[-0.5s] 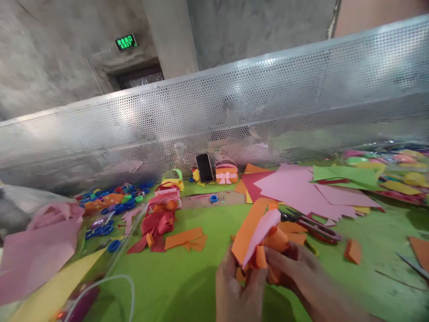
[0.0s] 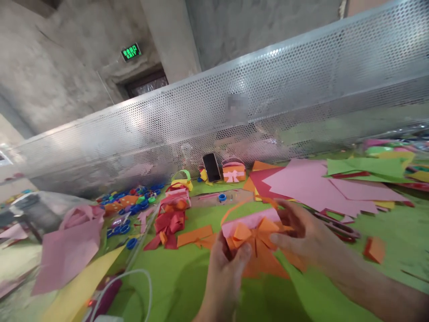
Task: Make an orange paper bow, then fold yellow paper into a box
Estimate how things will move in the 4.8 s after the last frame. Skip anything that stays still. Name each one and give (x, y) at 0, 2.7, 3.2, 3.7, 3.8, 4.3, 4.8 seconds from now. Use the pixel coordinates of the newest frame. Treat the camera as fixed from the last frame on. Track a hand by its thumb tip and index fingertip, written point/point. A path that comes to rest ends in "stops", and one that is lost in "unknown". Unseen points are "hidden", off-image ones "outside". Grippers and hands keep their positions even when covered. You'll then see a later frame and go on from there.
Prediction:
orange and pink paper basket with bow: (251, 229) (267, 242) (268, 242) (260, 245) (261, 245) (261, 249) (256, 247)
left hand: (252, 239)/(242, 225) (275, 255)/(257, 234) (291, 280)/(235, 224) (261, 257)/(243, 233) (264, 258)/(242, 231) (266, 256)/(244, 233) (258, 249)/(238, 233)

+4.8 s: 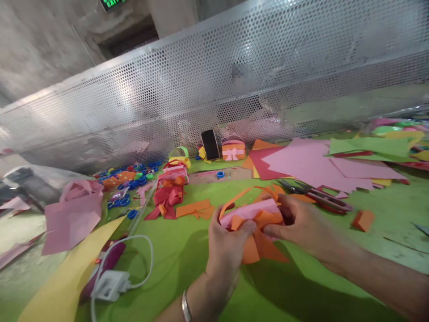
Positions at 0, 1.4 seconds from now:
orange and pink paper basket with bow: (251, 217) (264, 215)
left hand: (253, 219)/(233, 206) (261, 217)/(256, 223)
right hand: (262, 228)/(258, 201) (261, 216)/(267, 194)

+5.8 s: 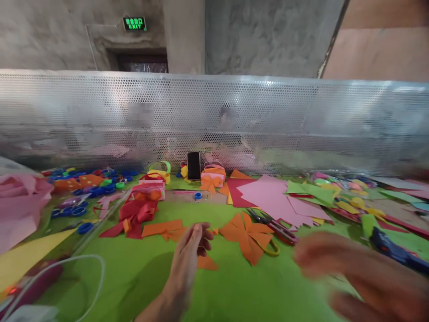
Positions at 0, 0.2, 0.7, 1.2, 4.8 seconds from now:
large orange paper offcut: (247, 235) (245, 234) (314, 223) (329, 237) (329, 237)
left hand: (205, 223)/(210, 228) (204, 221)/(207, 225) (222, 251)/(219, 232) (186, 229)/(184, 210) unknown

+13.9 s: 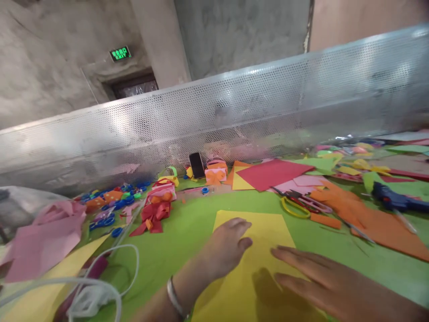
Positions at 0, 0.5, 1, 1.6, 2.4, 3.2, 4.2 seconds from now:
yellow paper sheet: (249, 267) (232, 242) stops
left hand: (249, 238)/(250, 225) (222, 221)/(214, 208) (235, 235)/(232, 217) (234, 217)/(235, 214) (223, 202)/(220, 217) (245, 230)/(236, 234) unknown
right hand: outside/(278, 285) (253, 251)/(239, 239) (255, 251)/(238, 240) (254, 239)/(237, 227) (262, 257)/(234, 232) (264, 241)/(233, 229) (256, 249)/(244, 228)

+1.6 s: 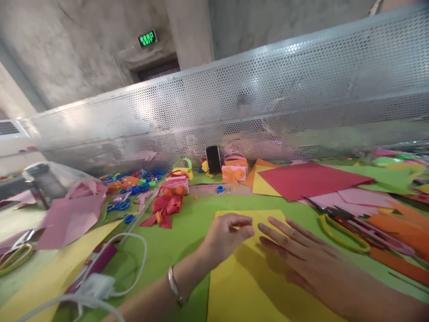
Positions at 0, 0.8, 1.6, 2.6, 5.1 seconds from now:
yellow paper sheet: (255, 271) (255, 271) (255, 271) (255, 271) (278, 268)
left hand: (255, 229)/(256, 223) (245, 211)/(239, 226) (275, 256)/(259, 255) unknown
right hand: (280, 261)/(258, 241) (288, 286)/(256, 251) (292, 266)/(254, 245) (280, 272)/(263, 240) (293, 243)/(293, 254)

